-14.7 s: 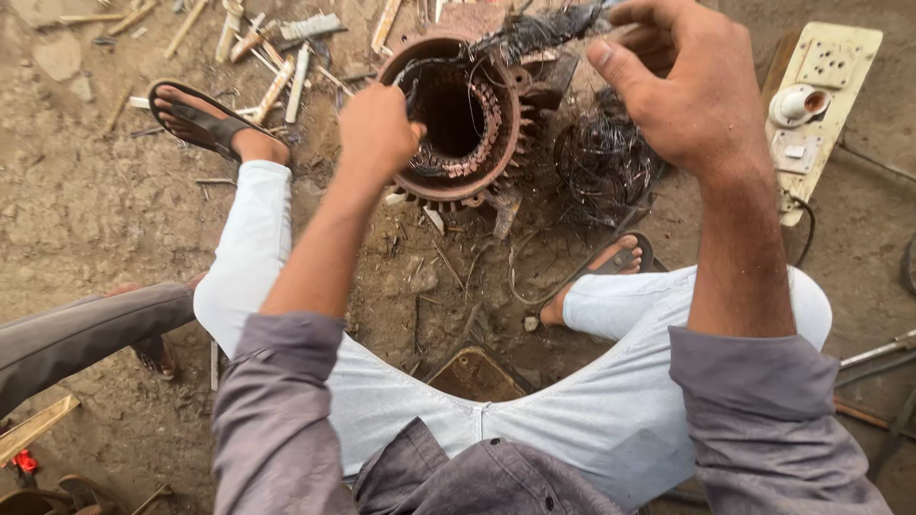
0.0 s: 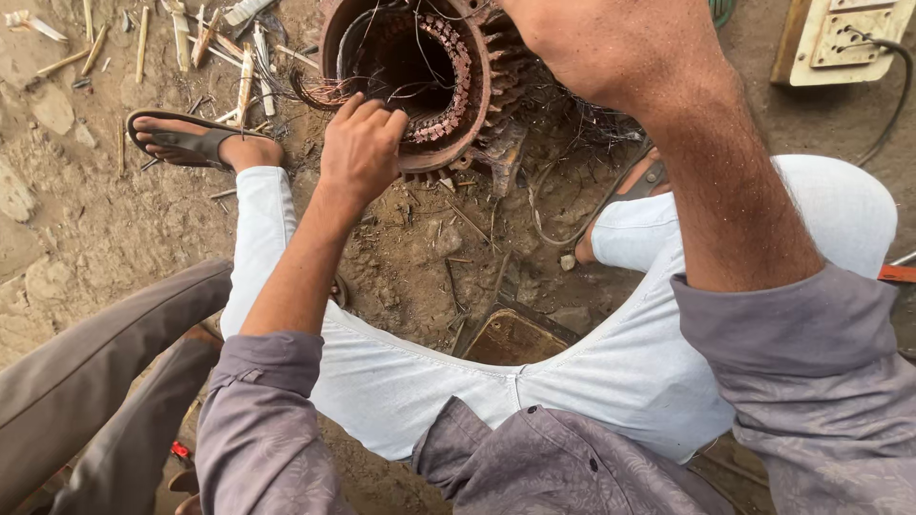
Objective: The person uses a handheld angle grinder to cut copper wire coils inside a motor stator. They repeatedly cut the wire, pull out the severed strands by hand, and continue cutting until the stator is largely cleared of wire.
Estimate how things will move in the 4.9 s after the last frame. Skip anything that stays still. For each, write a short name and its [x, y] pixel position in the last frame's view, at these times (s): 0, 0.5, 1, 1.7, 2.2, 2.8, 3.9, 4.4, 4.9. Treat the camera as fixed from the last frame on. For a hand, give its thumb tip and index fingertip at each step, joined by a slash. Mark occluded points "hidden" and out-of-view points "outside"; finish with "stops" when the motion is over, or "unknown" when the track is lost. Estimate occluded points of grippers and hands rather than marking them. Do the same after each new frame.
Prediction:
blackened copper wire coil bundle: [348, 64] [360, 70] stops
left hand: [383, 131]/[390, 129] [345, 84]/[348, 75] [350, 93]/[346, 53] [425, 206]/[399, 127] [407, 186]/[390, 129] [405, 184]/[387, 144] [392, 148]/[391, 142] [375, 123]/[371, 112] [422, 136]/[375, 134]

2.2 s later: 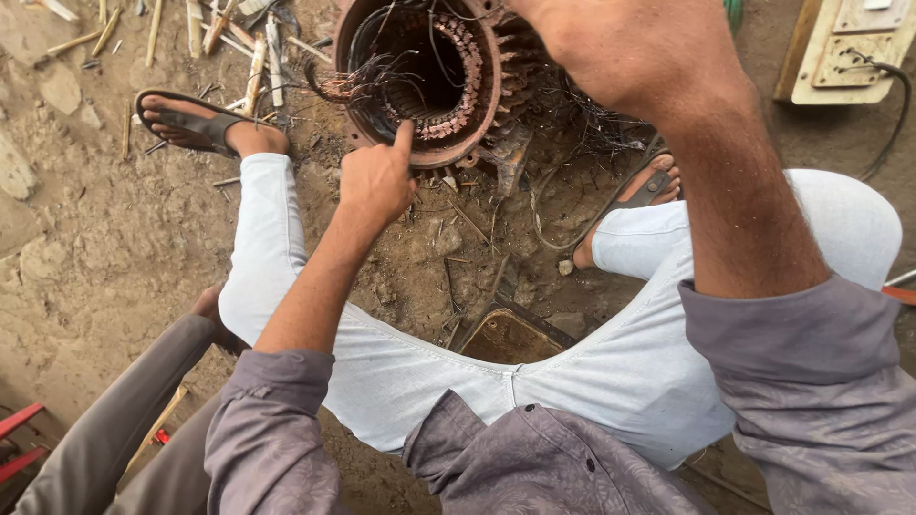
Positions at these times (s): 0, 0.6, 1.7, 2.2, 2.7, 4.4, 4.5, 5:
blackened copper wire coil bundle: [366, 79] [366, 79] [366, 79] [369, 78] [369, 72] [367, 58] [370, 63] [383, 46]
left hand: [411, 182]/[398, 124] [410, 180]/[394, 139] [398, 144]/[398, 138] [384, 117]/[380, 106] [429, 132]/[383, 129] [373, 72]/[284, 51] [388, 110]/[301, 81] [309, 3]/[294, 23]

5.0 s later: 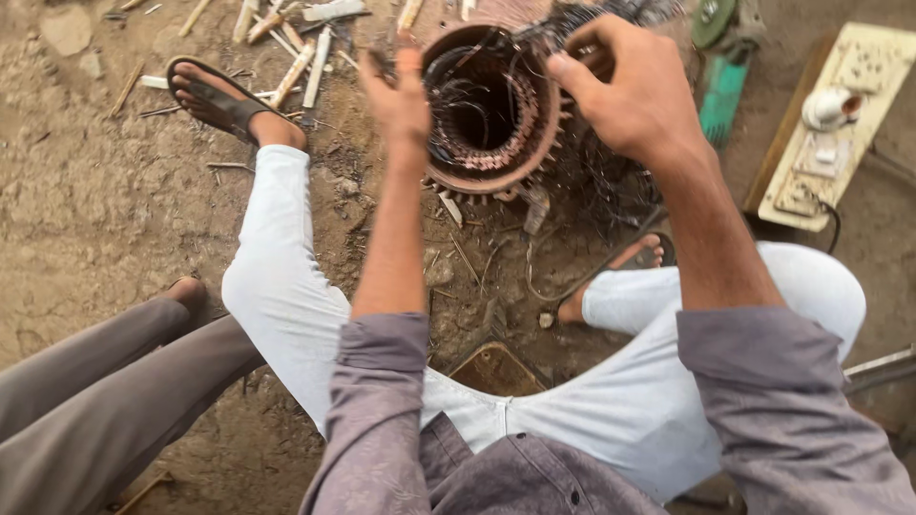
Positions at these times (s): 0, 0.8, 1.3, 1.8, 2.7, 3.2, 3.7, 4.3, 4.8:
blackened copper wire coil bundle: [441, 89] [445, 111] [445, 107] [443, 111] [455, 111] [465, 94] [480, 95] [450, 106] [462, 104]
left hand: [403, 34]/[373, 47] [548, 207]/[500, 127] [521, 168]/[439, 126] [573, 140]/[476, 104] [537, 100]/[466, 118] [452, 94]/[431, 106] [456, 99]/[447, 102] [496, 130]/[482, 106] [513, 157]/[469, 118]
right hand: [557, 63]/[571, 50] [575, 51]/[589, 28] [580, 50]/[595, 24] [612, 48]/[616, 29] [608, 63]/[613, 40] [592, 57]/[601, 37] [594, 54]/[602, 35] [589, 54]/[599, 33] [582, 65]/[590, 45]

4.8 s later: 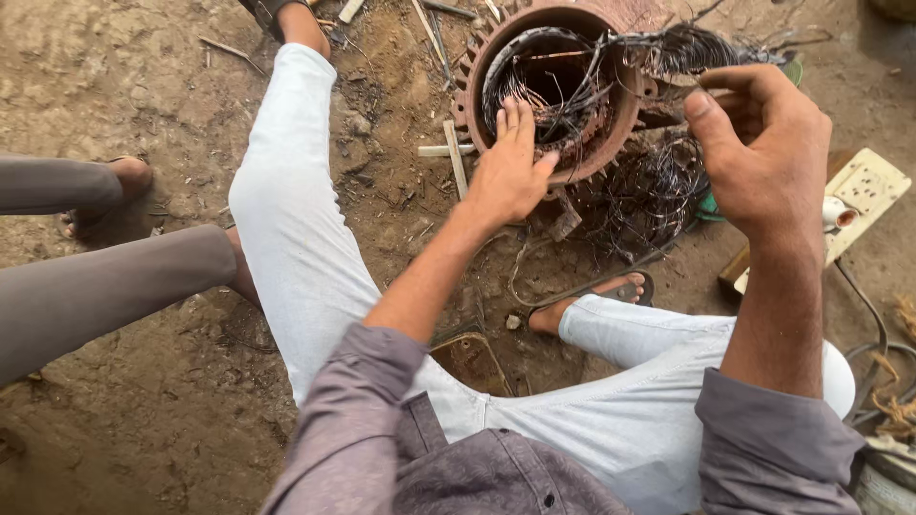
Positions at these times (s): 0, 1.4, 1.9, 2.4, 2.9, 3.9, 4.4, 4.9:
blackened copper wire coil bundle: [518, 83] [505, 92] [510, 82] [510, 82] [510, 82] [547, 81] [547, 73] [567, 46]
left hand: [549, 158]/[517, 100] [479, 125]/[466, 70] [433, 158]/[412, 130] [541, 163]/[507, 47] [438, 189]/[414, 129] [453, 66]/[452, 36] [475, 73]/[471, 36] [319, 57]/[342, 24]

